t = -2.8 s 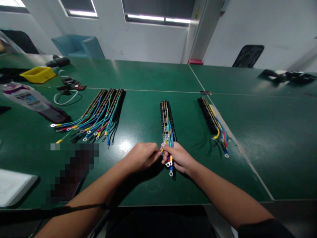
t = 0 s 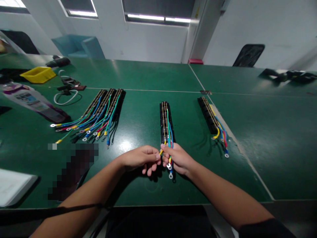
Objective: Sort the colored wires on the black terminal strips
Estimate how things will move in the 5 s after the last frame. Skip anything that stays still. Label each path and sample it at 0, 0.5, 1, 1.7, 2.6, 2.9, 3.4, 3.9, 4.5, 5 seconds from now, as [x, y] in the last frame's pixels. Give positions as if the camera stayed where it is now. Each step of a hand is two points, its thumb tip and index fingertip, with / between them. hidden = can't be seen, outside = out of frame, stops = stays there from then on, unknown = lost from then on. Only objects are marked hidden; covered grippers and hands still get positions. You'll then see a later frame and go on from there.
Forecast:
left hand: [163, 156]/[161, 164] [163, 156]/[157, 161] [162, 154]/[158, 161] [161, 154]/[157, 159] [160, 155]/[157, 158] [161, 155]/[156, 158] [161, 156]/[157, 159] [161, 157]/[157, 157] stops

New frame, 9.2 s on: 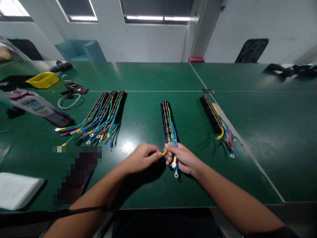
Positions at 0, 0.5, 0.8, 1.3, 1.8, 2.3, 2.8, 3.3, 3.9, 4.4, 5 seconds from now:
left hand: [163, 154]/[159, 162] [165, 157]/[158, 163] [164, 157]/[159, 163] [164, 158]/[160, 163] [164, 158]/[158, 163] [164, 158]/[158, 164] [164, 158]/[158, 163] [164, 157]/[158, 163] [164, 157]/[157, 163] [164, 157]/[157, 163] [165, 161]/[161, 159]

